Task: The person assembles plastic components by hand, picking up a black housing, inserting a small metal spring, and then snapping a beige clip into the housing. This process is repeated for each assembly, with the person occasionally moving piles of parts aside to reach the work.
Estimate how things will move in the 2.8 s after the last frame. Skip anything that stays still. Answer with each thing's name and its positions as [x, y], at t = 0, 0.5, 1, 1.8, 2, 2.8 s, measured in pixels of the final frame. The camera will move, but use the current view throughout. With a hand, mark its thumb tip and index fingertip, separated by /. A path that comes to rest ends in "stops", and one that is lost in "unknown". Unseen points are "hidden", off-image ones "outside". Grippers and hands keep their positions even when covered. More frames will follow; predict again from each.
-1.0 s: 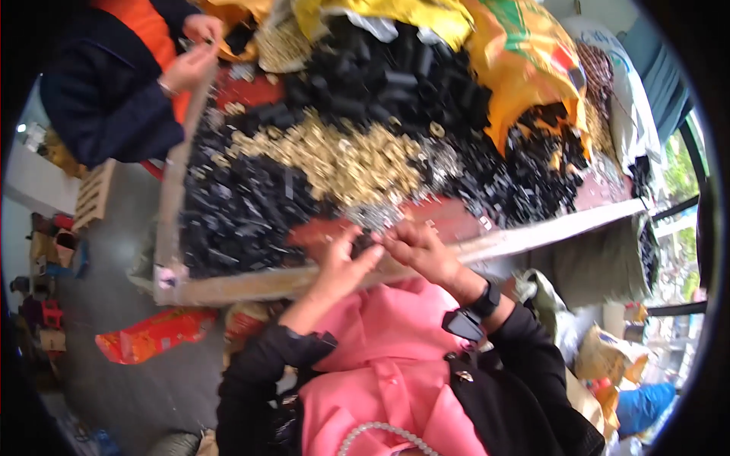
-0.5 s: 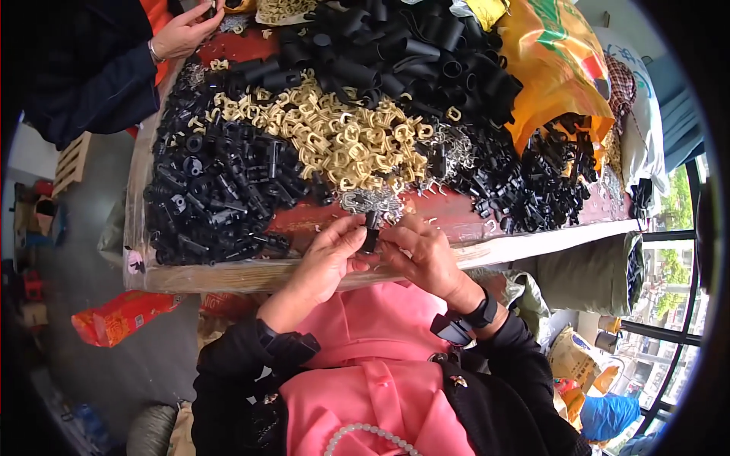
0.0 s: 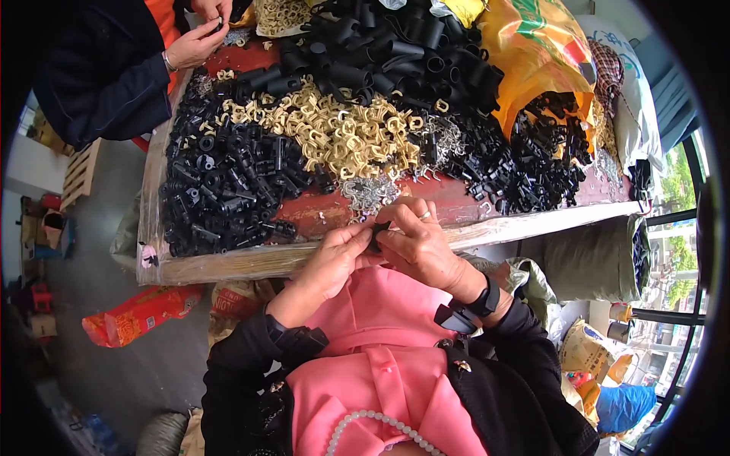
black plastic housing: [378, 236] [383, 235] [378, 223] [378, 202] stops
small metal spring: hidden hidden [416, 178] hidden hidden [386, 208]
left hand: [368, 229]/[382, 222] [375, 239]/[386, 230] [362, 230]/[379, 226] [364, 206]/[375, 205] [363, 206]/[377, 201] [359, 211]/[370, 205]
right hand: [389, 251]/[388, 240] [389, 248]/[390, 241] [422, 195]/[422, 185] [402, 207]/[394, 199] [397, 206]/[388, 204] [390, 218]/[395, 219]

